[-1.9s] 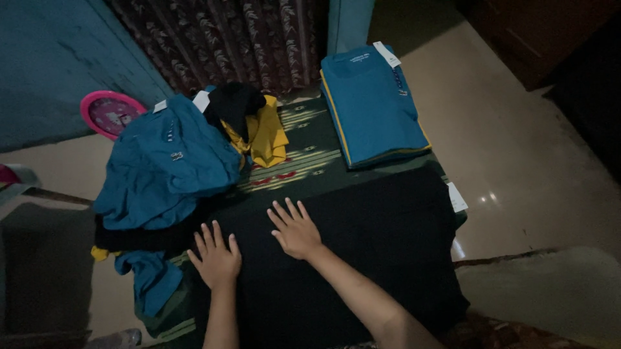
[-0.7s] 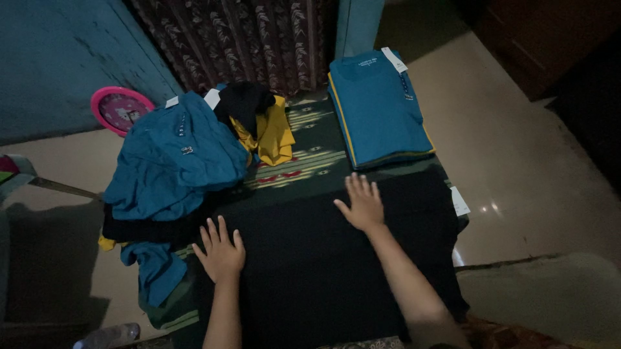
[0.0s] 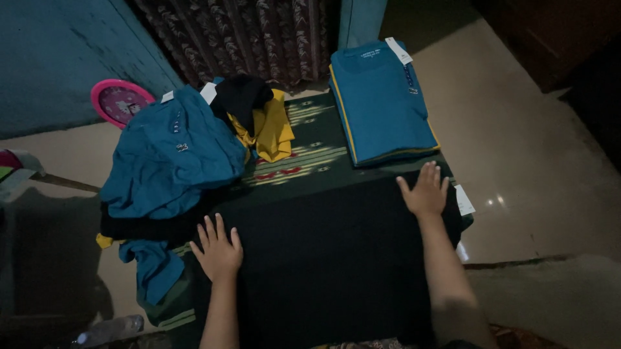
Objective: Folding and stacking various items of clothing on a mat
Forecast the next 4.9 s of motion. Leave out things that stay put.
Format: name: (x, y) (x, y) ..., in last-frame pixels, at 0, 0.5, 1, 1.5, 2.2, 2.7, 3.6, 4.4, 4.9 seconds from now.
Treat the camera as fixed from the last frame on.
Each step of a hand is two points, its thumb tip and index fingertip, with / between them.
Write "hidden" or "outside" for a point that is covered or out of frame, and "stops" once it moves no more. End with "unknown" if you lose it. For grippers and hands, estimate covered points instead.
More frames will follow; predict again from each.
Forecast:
left hand: (233, 229)/(217, 217) (233, 230)/(217, 216) (313, 208)/(291, 190) (356, 199)/(345, 181) (246, 214)/(221, 203) (225, 219)/(200, 213) (221, 224)/(204, 212) (245, 225)/(232, 206) (246, 224)/(233, 206)
right hand: (398, 177)/(426, 164) (406, 176)/(428, 166) (407, 176)/(427, 166) (409, 176)/(429, 165) (409, 180)/(429, 167) (410, 179)/(429, 167) (260, 245)/(253, 222) (292, 207)/(305, 185) (355, 182)/(379, 172)

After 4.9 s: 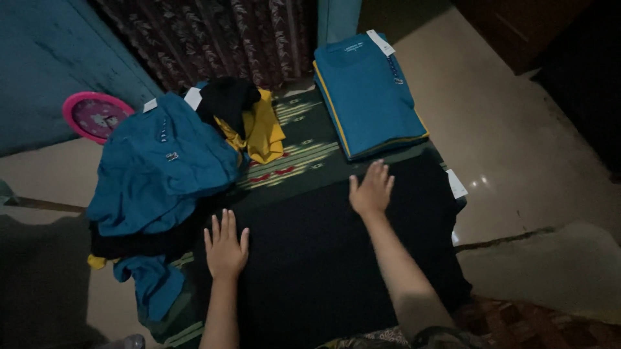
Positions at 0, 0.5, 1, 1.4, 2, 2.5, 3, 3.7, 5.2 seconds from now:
left hand: (247, 230)/(231, 213) (247, 228)/(231, 212) (250, 226)/(234, 209) (371, 258)/(372, 234) (381, 249)/(381, 247) (377, 263)/(381, 252) (376, 270)/(379, 250) (366, 223)/(353, 214) (362, 228)/(363, 217)
right hand: (352, 176)/(375, 164) (398, 160)/(423, 153) (413, 194)/(423, 179) (430, 226)/(444, 220) (437, 240)/(445, 234) (430, 241)/(433, 232) (376, 200)/(395, 184) (393, 198)/(411, 184) (383, 238)/(404, 222)

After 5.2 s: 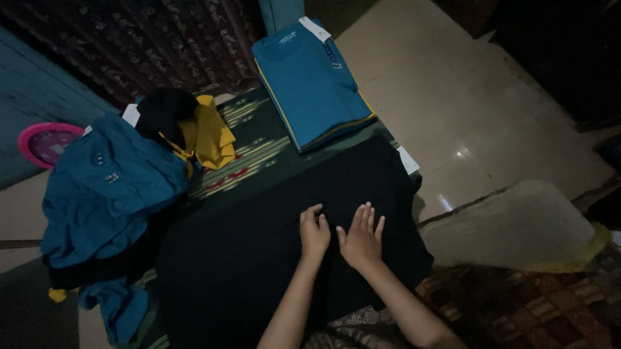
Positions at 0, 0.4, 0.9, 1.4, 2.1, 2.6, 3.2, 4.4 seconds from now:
left hand: (321, 217)/(321, 206) (349, 215)/(347, 194) (357, 223)/(345, 200) (349, 245)/(340, 218) (355, 243)/(337, 218) (338, 231)/(335, 217) (321, 187)/(316, 177) (336, 189)/(325, 170)
right hand: (341, 225)/(362, 205) (354, 190)/(361, 172) (366, 192)/(376, 172) (376, 235)/(364, 211) (406, 222)/(387, 212) (383, 175)/(380, 176) (363, 154)/(369, 156) (334, 172)/(333, 154)

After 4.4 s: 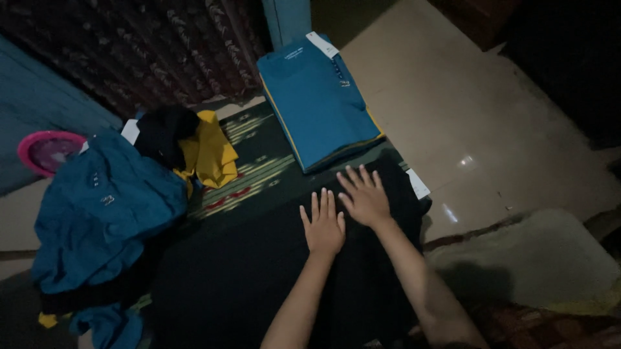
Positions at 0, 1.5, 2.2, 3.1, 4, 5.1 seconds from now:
black T-shirt with white tag: (295, 269) (290, 276) (294, 280) (288, 285) (280, 259) (288, 246)
left hand: (341, 214)/(329, 194) outside outside outside (144, 334)/(137, 331) outside/(130, 346)
right hand: (340, 197)/(338, 176) (413, 226)/(419, 229) (433, 235)/(448, 240) (450, 297)/(452, 268) (430, 195)/(437, 197) (440, 211)/(455, 212)

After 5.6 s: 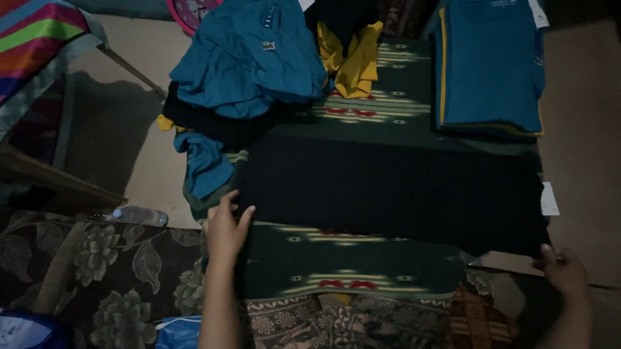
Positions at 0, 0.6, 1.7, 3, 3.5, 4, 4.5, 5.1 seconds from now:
left hand: (250, 209)/(235, 193) (251, 208)/(238, 192) (295, 189)/(282, 167) (291, 188)/(281, 168) (370, 200)/(355, 174) (305, 184)/(293, 160) (278, 180)/(261, 159) (275, 181)/(257, 160)
right hand: (547, 248)/(557, 257) (544, 247)/(557, 253) (401, 210)/(418, 185) (420, 234)/(407, 202) (429, 244)/(414, 212) (435, 242)/(418, 211) (454, 241)/(451, 218) (525, 216)/(515, 219)

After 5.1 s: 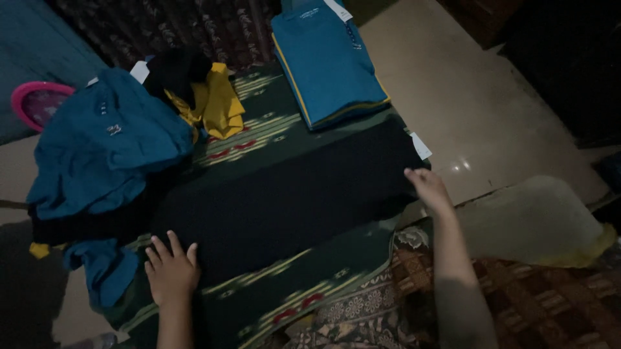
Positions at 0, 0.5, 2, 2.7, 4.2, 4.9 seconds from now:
left hand: (193, 246)/(167, 235) (195, 248)/(169, 235) (194, 244)/(167, 230) (191, 244)/(165, 231) (194, 245)/(166, 231) (333, 158)/(315, 153)
right hand: (408, 171)/(407, 177) (379, 132)/(374, 129) (385, 218)/(375, 190) (433, 200)/(412, 175) (425, 201)/(410, 174) (364, 128)/(375, 121)

